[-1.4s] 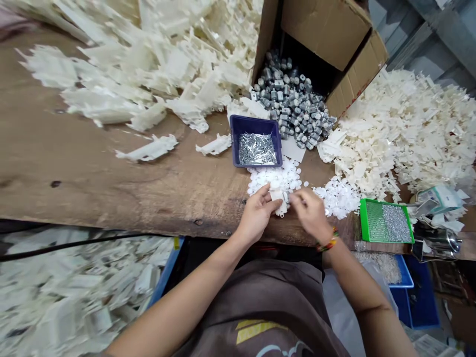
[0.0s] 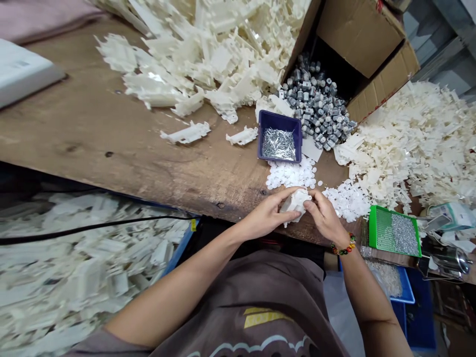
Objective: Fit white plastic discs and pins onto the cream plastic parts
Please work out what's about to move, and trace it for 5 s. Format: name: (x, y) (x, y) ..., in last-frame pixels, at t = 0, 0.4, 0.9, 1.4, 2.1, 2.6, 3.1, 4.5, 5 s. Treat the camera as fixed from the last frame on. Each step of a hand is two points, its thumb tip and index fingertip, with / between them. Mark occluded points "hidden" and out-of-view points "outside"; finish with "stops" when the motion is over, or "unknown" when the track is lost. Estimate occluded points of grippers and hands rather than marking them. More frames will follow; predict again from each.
cream plastic housing assembly: (297, 205) (298, 207) (299, 204) (286, 204) (285, 207) (279, 200) (278, 197) (82, 271) hidden
cream plastic base part: (242, 136) (242, 136) (242, 136) (242, 136) (242, 136) (242, 136) (242, 136) (232, 154) (253, 197)
left hand: (302, 212)/(307, 190) (304, 215)/(309, 193) (303, 213)/(309, 192) (288, 209)/(298, 190) (288, 213)/(296, 189) (282, 212)/(286, 188) (284, 204)/(287, 186) (118, 272)/(125, 256) (259, 190)/(265, 188)
right hand: (305, 201)/(303, 200) (306, 201)/(306, 204) (304, 199)/(308, 205) (300, 192)/(298, 203) (292, 196)/(295, 203) (273, 198)/(283, 200) (287, 199)/(289, 198) (239, 171)/(233, 172) (276, 151)/(274, 155)

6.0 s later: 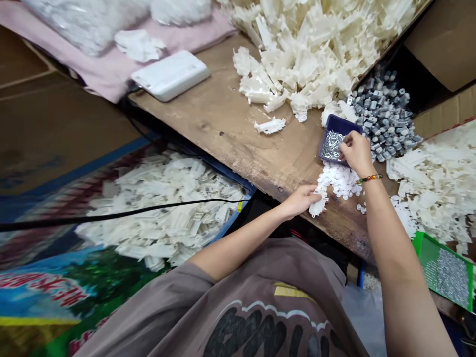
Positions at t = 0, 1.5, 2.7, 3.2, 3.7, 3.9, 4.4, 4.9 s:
cream plastic base part: (319, 201) (317, 205) (321, 209) (325, 212) (326, 213) (326, 213) (326, 214) (336, 223)
left hand: (327, 198)/(328, 196) (325, 203)/(326, 198) (329, 210)/(328, 202) (334, 214)/(333, 203) (334, 214)/(334, 204) (334, 215)/(333, 203) (334, 215)/(334, 204) (342, 227)/(343, 214)
right hand: (342, 146)/(338, 144) (328, 194)/(325, 198) (345, 196)/(341, 200) (338, 208)/(337, 213) (342, 206)/(338, 207) (346, 200)/(345, 204) (337, 205)/(336, 209) (356, 213)/(352, 213)

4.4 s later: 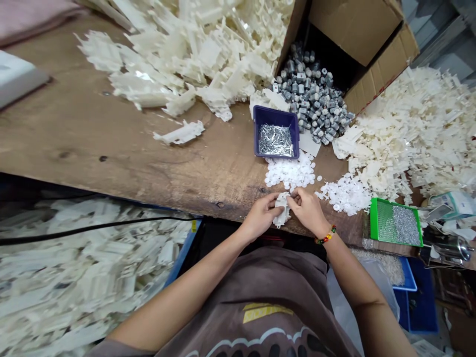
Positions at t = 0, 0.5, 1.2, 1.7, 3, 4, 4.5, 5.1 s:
cream plastic base part: (282, 209) (295, 215) (297, 215) (296, 214) (295, 209) (292, 198) (293, 194) (295, 185)
small grey metal cylinder: hidden hidden hidden hidden hidden hidden (313, 138) (325, 156)
left hand: (288, 208)/(289, 196) (300, 217)/(301, 203) (303, 217)/(304, 203) (303, 216)/(303, 202) (300, 210)/(303, 193) (299, 197)/(300, 187) (300, 196)/(300, 183) (303, 187)/(300, 174)
right hand: (291, 196)/(291, 201) (314, 197)/(312, 198) (318, 201)/(317, 200) (319, 199)/(317, 201) (301, 200)/(295, 202) (310, 135)/(307, 132) (314, 140)/(308, 136) (326, 156)/(328, 152)

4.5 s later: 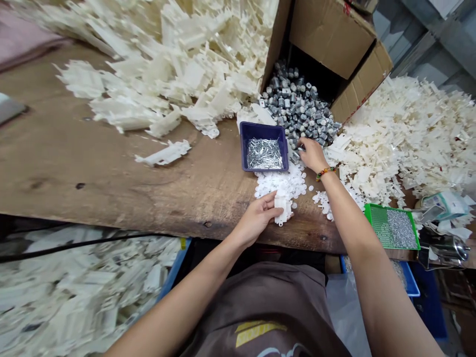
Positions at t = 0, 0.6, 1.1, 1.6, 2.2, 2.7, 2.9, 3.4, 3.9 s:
cream plastic base part: (283, 207) (284, 198) (288, 200) (286, 207) (293, 207) (289, 206) (287, 206) (285, 210) (283, 221)
cream plastic cover piece: hidden hidden hidden hidden (330, 165) (293, 203) (290, 204) (287, 206) (286, 216)
small grey metal cylinder: (301, 148) (314, 165) (297, 191) hidden hidden hidden hidden hidden hidden
left hand: (289, 209)/(289, 195) (292, 200)/(289, 186) (293, 201)/(290, 185) (293, 208)/(291, 193) (298, 211)/(297, 199) (294, 208)/(290, 185) (291, 209)/(289, 187) (289, 212)/(290, 191) (290, 229)/(292, 203)
right hand: (302, 150)/(296, 146) (316, 165)/(317, 160) (297, 193)/(293, 191) (324, 172)/(317, 179) (333, 161)/(335, 163) (292, 208)/(289, 201) (291, 206)/(288, 199) (285, 212)/(284, 205) (292, 209)/(294, 216)

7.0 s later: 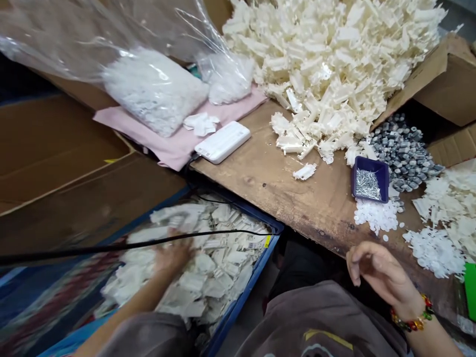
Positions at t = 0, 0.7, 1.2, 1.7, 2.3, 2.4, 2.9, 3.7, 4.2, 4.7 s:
cream plastic base part: (304, 172) (306, 168) (338, 206) (364, 248) (365, 246) (365, 246) (364, 246) (368, 256) stops
right hand: (368, 257)/(352, 259) (296, 183)/(291, 184) (343, 225)/(333, 222) (377, 196)/(371, 196) (365, 187)/(365, 189) (367, 186)/(367, 189) (381, 242)/(378, 244) (383, 245)/(381, 249) (382, 248)/(376, 250) (378, 240)/(380, 241)

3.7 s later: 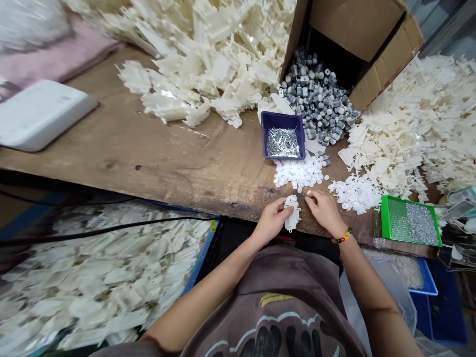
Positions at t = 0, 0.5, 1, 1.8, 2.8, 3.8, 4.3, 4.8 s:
right hand: (307, 198)/(306, 202) (308, 202)/(304, 205) (297, 195)/(300, 195) (299, 197)/(298, 200) (300, 202)/(300, 206) (296, 188)/(296, 191) (297, 197)/(301, 205) (300, 196)/(303, 207)

